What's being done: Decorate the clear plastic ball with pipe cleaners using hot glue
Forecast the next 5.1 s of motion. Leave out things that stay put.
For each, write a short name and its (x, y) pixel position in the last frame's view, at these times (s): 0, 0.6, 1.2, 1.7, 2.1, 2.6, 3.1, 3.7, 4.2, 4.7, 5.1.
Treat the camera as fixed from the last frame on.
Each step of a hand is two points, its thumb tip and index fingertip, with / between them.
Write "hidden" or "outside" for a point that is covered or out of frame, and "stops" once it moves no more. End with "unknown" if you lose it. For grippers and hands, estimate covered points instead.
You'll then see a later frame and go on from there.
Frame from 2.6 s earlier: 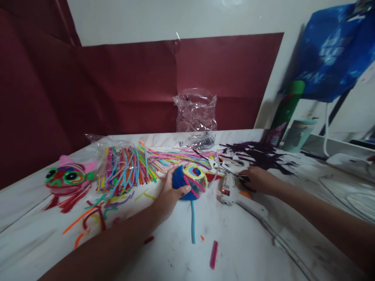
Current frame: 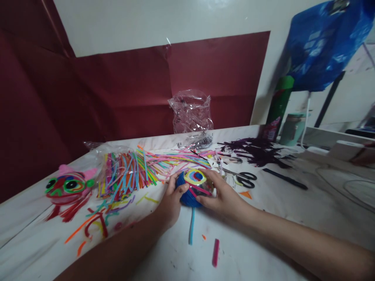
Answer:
clear plastic ball decorated with blue pipe cleaners and eyes: (193, 187) (194, 187) (193, 189) (196, 185) (192, 181) (195, 176) (197, 177) (186, 181) (184, 185) (185, 184) (183, 188)
white hot glue gun: (239, 198) (239, 198) (239, 198) (239, 198) (239, 198) (239, 198) (239, 198) (239, 198) (238, 198) (260, 172) (266, 174)
left hand: (187, 183)/(182, 173) (182, 178)/(183, 172) (188, 186)/(184, 174) (185, 181)/(186, 173) (182, 179)/(185, 166) (189, 183)/(182, 174) (180, 179)/(167, 163) (190, 199)/(173, 169) (164, 178)/(159, 172) (186, 195)/(176, 171) (180, 192)/(174, 186)
right hand: (199, 196)/(196, 173) (200, 195)/(197, 172) (200, 198)/(195, 175) (200, 192)/(200, 169) (199, 188)/(201, 163) (204, 186)/(203, 164) (215, 181)/(205, 160) (218, 176)/(204, 162) (254, 213)/(253, 204) (268, 182)/(260, 175) (269, 177)/(267, 177)

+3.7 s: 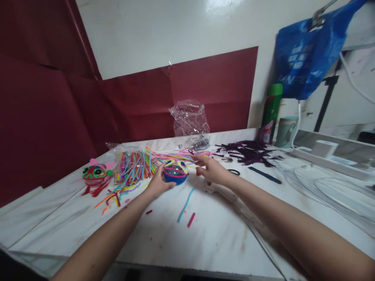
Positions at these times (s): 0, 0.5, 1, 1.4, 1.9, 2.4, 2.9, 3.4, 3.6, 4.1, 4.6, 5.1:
white hot glue gun: (219, 190) (216, 188) (238, 169) (244, 171) (242, 175) stops
left hand: (177, 184)/(167, 164) (159, 169)/(157, 165) (174, 182)/(168, 164) (170, 179)/(166, 175) (168, 179)/(164, 168) (159, 171)/(161, 169) (155, 174)/(155, 174) (158, 172)/(158, 175) (157, 172)/(158, 175) (157, 174)/(157, 167) (154, 172)/(157, 167) (159, 172)/(165, 172)
right hand: (198, 169)/(189, 158) (225, 199)/(227, 193) (242, 177)/(238, 171) (245, 174)/(245, 174) (178, 179)/(177, 171) (190, 175)/(189, 168) (190, 176)/(189, 173) (188, 180)/(186, 177) (188, 180)/(186, 177) (187, 181)/(186, 174) (188, 182)/(185, 175) (184, 186)/(184, 169)

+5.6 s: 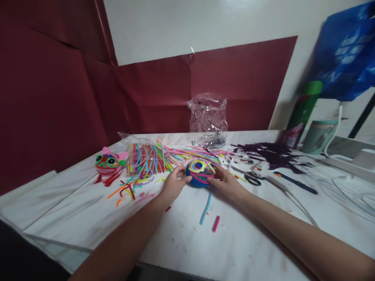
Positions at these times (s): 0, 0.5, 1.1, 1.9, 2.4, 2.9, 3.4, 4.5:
right hand: (206, 177)/(206, 164) (206, 177)/(205, 166) (206, 178)/(203, 168) stops

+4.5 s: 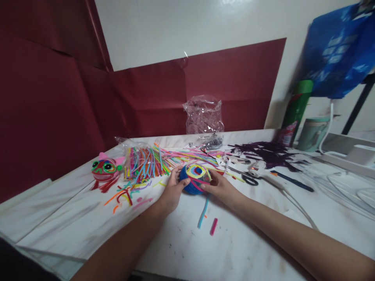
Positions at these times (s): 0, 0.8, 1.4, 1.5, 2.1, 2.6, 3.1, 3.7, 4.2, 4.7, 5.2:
left hand: (190, 179)/(183, 169) (190, 177)/(183, 169) (185, 174)/(184, 167) (183, 172)/(185, 166) (179, 169)/(185, 165) (179, 170)/(184, 163) (178, 169)/(182, 162) (180, 169)/(183, 162) (185, 173)/(183, 166) (186, 174)/(184, 167) (188, 176)/(184, 168)
right hand: (200, 185)/(199, 172) (199, 185)/(199, 171) (200, 180)/(201, 169) (202, 176)/(202, 169) (206, 175)/(201, 169) (207, 174)/(202, 169) (207, 174)/(201, 168) (201, 182)/(201, 166) stops

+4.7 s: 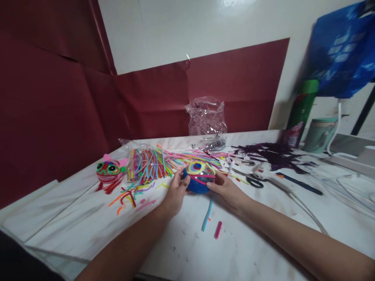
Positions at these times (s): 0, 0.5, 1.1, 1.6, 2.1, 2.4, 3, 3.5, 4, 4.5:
right hand: (206, 184)/(202, 172) (205, 186)/(202, 171) (203, 188)/(209, 163) (204, 187)/(211, 162) (206, 185)/(210, 165) stops

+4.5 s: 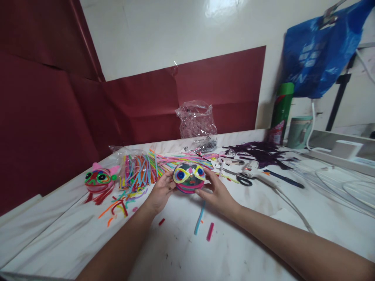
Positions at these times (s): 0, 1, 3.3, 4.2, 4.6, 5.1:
clear plastic ball decorated with blue pipe cleaners and eyes: (189, 177) (189, 178) (196, 180) (207, 168) (209, 163) (209, 164)
short magenta pipe cleaner piece: (210, 231) (210, 231) (210, 231) (161, 224) hidden hidden
left hand: (177, 182)/(176, 174) (177, 181)/(176, 175) (184, 184)/(181, 184) (163, 221)/(165, 226) (183, 214)/(180, 219) (155, 196)/(152, 199)
right hand: (196, 190)/(199, 169) (196, 189)/(198, 170) (200, 181)/(201, 168) (217, 162)/(208, 162) (218, 159)/(212, 160) (216, 160)/(211, 161)

